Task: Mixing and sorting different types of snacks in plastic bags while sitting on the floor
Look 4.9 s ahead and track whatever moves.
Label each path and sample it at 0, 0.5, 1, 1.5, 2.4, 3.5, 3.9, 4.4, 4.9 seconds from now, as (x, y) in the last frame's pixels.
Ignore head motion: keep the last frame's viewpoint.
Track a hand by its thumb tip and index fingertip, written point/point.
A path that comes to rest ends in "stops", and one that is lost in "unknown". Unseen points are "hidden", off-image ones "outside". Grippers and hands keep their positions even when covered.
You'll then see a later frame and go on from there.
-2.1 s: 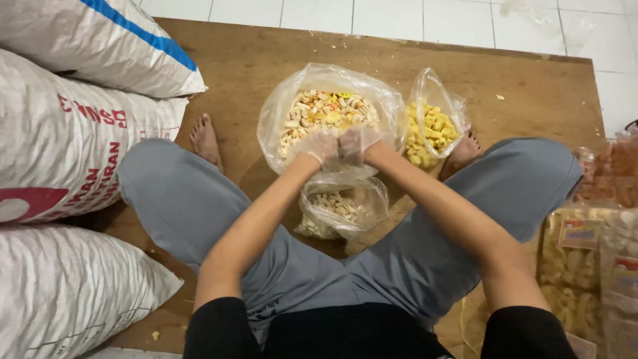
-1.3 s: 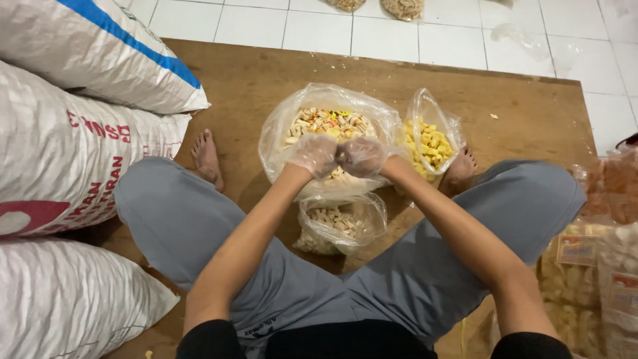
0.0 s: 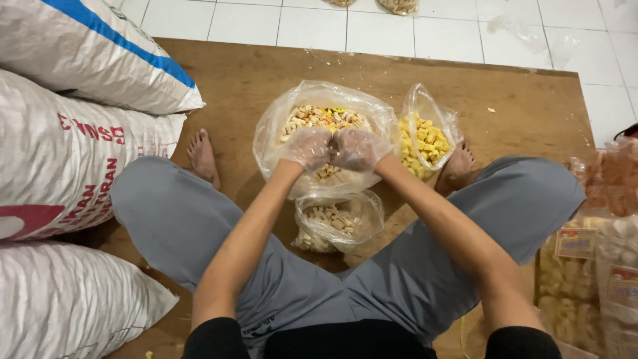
left hand: (330, 153)/(327, 155) (338, 191)/(332, 190) (318, 167)/(316, 163) (319, 161)/(319, 160) (338, 174)/(334, 174) (319, 152)/(316, 153) (326, 155)/(322, 154) (327, 152)/(320, 155) (342, 208)/(334, 203)
right hand: (325, 168)/(334, 160) (336, 188)/(335, 185) (347, 161)/(353, 158) (344, 157)/(344, 159) (349, 179)/(346, 176) (323, 161)/(325, 153) (331, 160)/(331, 151) (330, 158)/(331, 153) (358, 214)/(359, 206)

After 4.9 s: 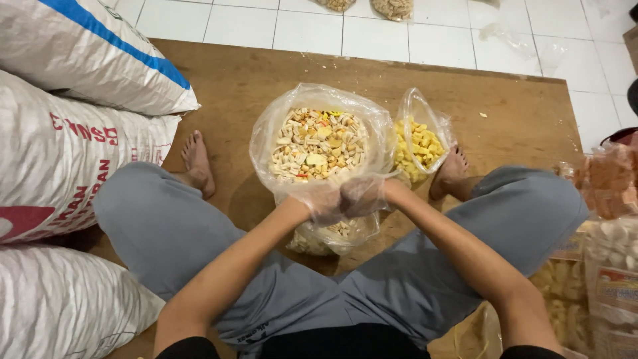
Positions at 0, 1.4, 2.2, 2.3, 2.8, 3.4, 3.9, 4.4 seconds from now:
left hand: (338, 214)/(329, 209) (325, 150)/(321, 149) (312, 164)/(310, 154) (316, 162)/(316, 154) (333, 165)/(328, 166) (332, 155)/(326, 153) (317, 166)/(315, 166) (317, 165)/(316, 170)
right hand: (353, 221)/(354, 212) (320, 156)/(324, 145) (350, 154)/(353, 145) (349, 154)/(351, 146) (339, 179)/(342, 160) (328, 159)/(334, 159) (336, 173)/(336, 164) (319, 170)/(326, 164)

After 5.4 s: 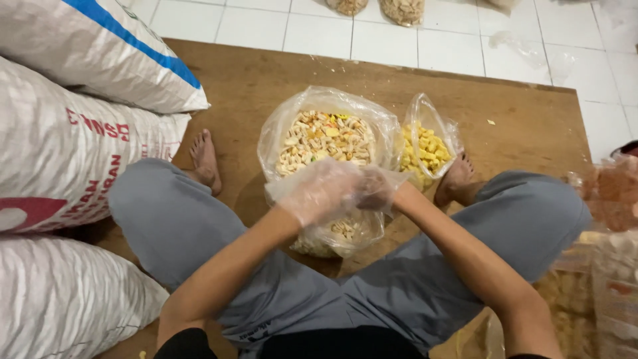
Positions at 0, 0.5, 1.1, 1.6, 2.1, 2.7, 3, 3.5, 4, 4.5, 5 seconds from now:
left hand: (370, 199)/(363, 199) (493, 228)/(484, 217) (399, 173)/(406, 156) (342, 160)/(335, 163) (346, 160)/(336, 160) (328, 176)/(323, 177) (336, 173)/(332, 176) (339, 172)/(335, 175) (329, 164)/(324, 167) (333, 159)/(328, 160) (335, 195)/(331, 196)
right hand: (346, 209)/(351, 196) (346, 195)/(349, 181) (359, 147)/(353, 157) (334, 181)/(337, 181) (341, 150)/(345, 148) (343, 195)/(345, 185) (330, 193)/(333, 182) (330, 190)/(334, 179) (333, 188)/(338, 177) (342, 159)/(341, 154) (352, 201)/(356, 200)

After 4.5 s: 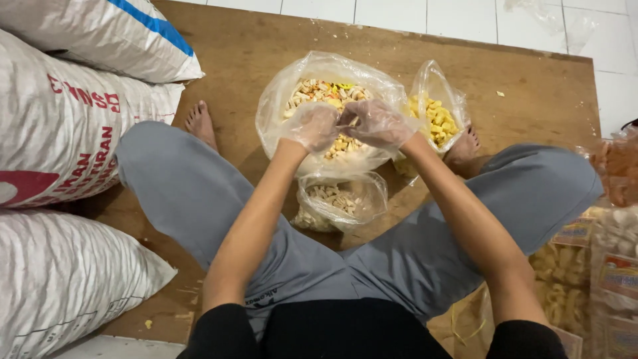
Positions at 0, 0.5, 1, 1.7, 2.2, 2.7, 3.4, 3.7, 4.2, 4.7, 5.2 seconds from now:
left hand: (334, 133)/(329, 134) (336, 171)/(332, 172) (330, 153)/(323, 155) (332, 154)/(323, 151) (319, 148)/(316, 149) (324, 143)/(320, 144) (329, 163)/(326, 158) (329, 158)/(321, 153) (315, 131)/(313, 135) (320, 133)/(314, 135) (332, 151)/(328, 148)
right hand: (344, 133)/(343, 128) (354, 177)/(358, 176) (329, 166)/(332, 159) (341, 164)/(347, 157) (343, 146)/(342, 147) (325, 167)/(333, 159) (340, 162)/(345, 159) (341, 157)/(352, 158) (329, 146)/(332, 149) (329, 146)/(330, 145) (351, 157)/(352, 151)

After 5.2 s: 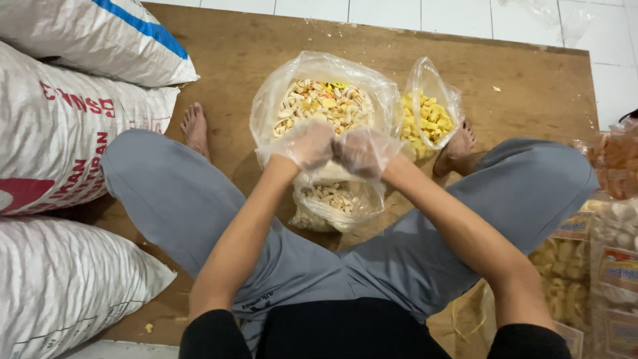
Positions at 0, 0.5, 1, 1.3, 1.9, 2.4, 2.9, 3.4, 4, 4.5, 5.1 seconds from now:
left hand: (327, 153)/(323, 150) (330, 151)/(328, 155) (325, 125)/(317, 125) (317, 128)/(307, 126) (317, 141)/(315, 139) (317, 137)/(317, 134) (322, 139)/(319, 139) (327, 146)/(323, 144) (327, 145)/(322, 144) (321, 137)/(317, 140) (335, 132)/(331, 138)
right hand: (347, 159)/(348, 152) (344, 153)/(346, 142) (342, 114)/(341, 101) (338, 124)/(338, 108) (338, 148)/(338, 130) (332, 151)/(323, 133) (334, 148)/(327, 134) (340, 154)/(337, 144) (339, 156)/(339, 152) (338, 144)/(336, 140) (337, 139)/(341, 129)

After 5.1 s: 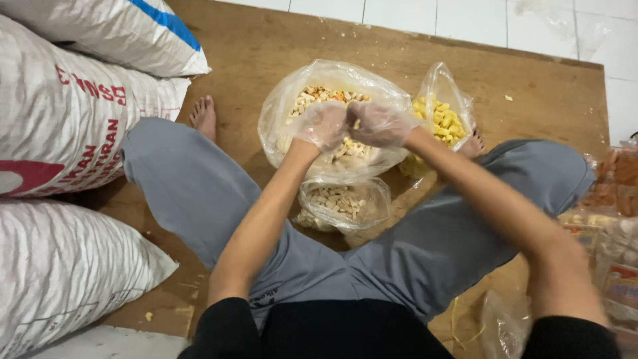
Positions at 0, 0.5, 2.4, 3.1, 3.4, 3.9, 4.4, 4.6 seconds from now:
large clear plastic bag of mixed snacks: (334, 120) (334, 120) (334, 118) (357, 99) (354, 104) (355, 89) (351, 100) (351, 100)
left hand: (348, 135)/(343, 141) (353, 183)/(341, 182) (324, 148)/(318, 146) (324, 123)/(322, 123) (326, 122)/(324, 124) (334, 116)/(328, 122) (324, 130)/(321, 134) (319, 139)/(318, 136)
right hand: (350, 143)/(354, 133) (358, 188)/(359, 186) (392, 118)/(379, 123) (409, 136)/(411, 127) (384, 147)/(387, 128) (378, 117)/(379, 116) (329, 124)/(322, 102) (318, 124)/(318, 100)

